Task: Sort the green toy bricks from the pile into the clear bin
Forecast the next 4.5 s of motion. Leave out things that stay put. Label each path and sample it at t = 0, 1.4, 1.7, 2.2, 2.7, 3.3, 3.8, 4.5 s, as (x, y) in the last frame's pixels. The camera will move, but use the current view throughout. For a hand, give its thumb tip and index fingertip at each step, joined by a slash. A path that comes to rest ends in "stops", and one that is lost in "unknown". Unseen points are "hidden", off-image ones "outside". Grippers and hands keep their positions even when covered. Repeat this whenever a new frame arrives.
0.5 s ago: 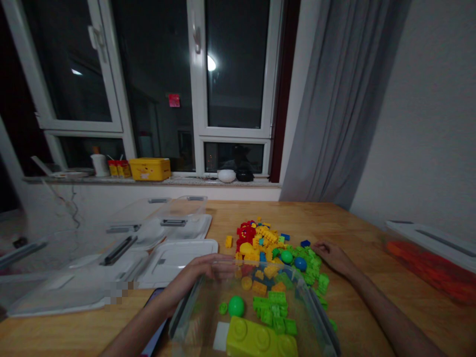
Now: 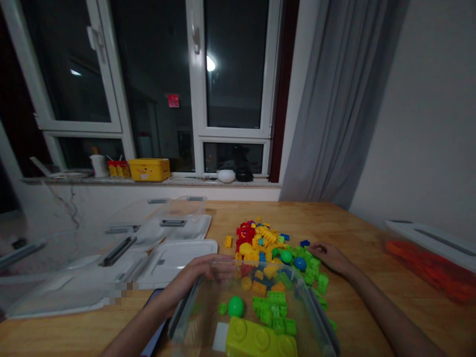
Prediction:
right hand: (310, 249)/(309, 251) (315, 247)/(310, 244) (310, 247)/(309, 247) (313, 247)/(311, 248) (312, 247)/(311, 248) (317, 243)/(314, 244) (319, 245)/(317, 246) unknown

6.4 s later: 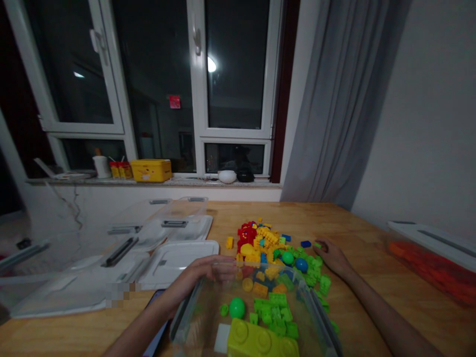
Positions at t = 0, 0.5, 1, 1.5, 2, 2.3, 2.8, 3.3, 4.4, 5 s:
green square brick: (318, 246) (318, 245) (319, 247) (318, 247) (318, 247) (318, 247) (319, 244) (281, 250) (243, 311) (243, 311)
right hand: (315, 246)/(315, 242) (315, 247)/(315, 241) (316, 248)/(315, 240) (316, 247)/(315, 239) (317, 247)/(315, 239) (317, 248)/(315, 239) (312, 241)/(314, 237) (284, 250)/(286, 253) (294, 237)/(292, 239) (290, 248)/(283, 239)

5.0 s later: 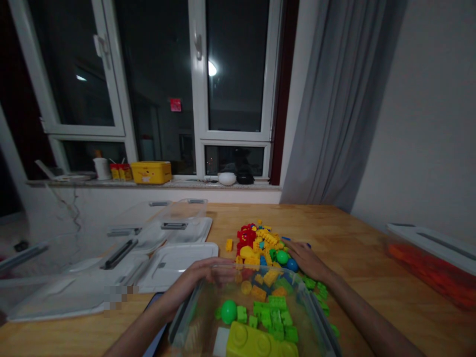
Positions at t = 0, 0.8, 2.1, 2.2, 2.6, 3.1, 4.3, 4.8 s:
long green brick: hidden (295, 244) (284, 240) (280, 245) (271, 292) (266, 308) hidden hidden
right hand: (289, 250)/(282, 241) (292, 246)/(291, 241) (290, 242)/(289, 248) (286, 251)/(286, 253) (279, 292)/(278, 289) (278, 289)/(271, 287) (289, 250)/(283, 239) (289, 251)/(283, 245)

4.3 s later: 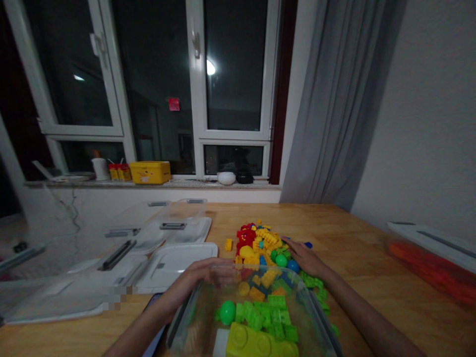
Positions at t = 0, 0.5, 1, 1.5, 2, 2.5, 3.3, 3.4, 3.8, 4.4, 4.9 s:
small lime green brick: hidden hidden hidden hidden hidden (294, 234) (272, 292) hidden hidden hidden hidden
right hand: (289, 249)/(283, 238) (289, 250)/(282, 244) (290, 252)/(282, 247) (289, 252)/(280, 246) (287, 250)/(282, 244) (295, 236)/(297, 230) (278, 267)/(273, 263) (281, 254)/(277, 253) (308, 241)/(306, 241) (306, 248)/(302, 244) (303, 248)/(299, 251)

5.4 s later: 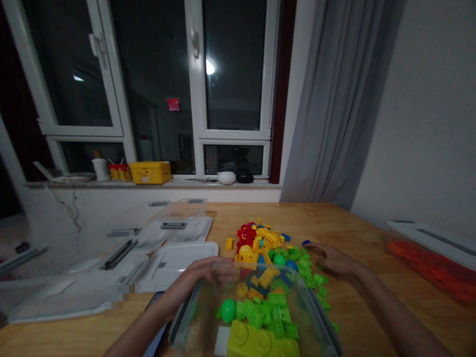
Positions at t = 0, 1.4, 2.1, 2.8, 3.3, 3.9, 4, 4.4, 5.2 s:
light green brick: (312, 257) (306, 236) (281, 284) hidden hidden hidden hidden hidden hidden
rounded green brick: hidden hidden hidden (305, 252) (305, 252) (305, 252) (304, 251) (307, 245) (272, 274)
right hand: (320, 263)/(304, 246) (306, 240)/(304, 238) (287, 295)/(276, 283) (304, 250)/(303, 251) (307, 251)/(305, 253) (305, 254)/(305, 251) (307, 251)/(305, 250) (308, 246)/(304, 242) (276, 274)/(272, 266)

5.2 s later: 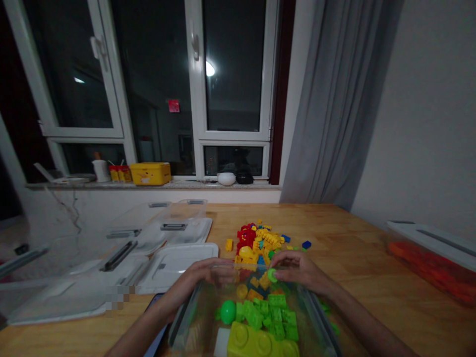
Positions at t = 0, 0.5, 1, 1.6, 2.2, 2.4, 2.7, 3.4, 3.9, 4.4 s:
right hand: (276, 275)/(273, 267) (275, 278)/(272, 275) (291, 245)/(288, 245) (298, 254)/(295, 253) (299, 255)/(297, 256) (299, 255)/(296, 256) (300, 257)/(297, 256) (303, 258)/(297, 257) (303, 254)/(299, 252) (308, 253)/(302, 251)

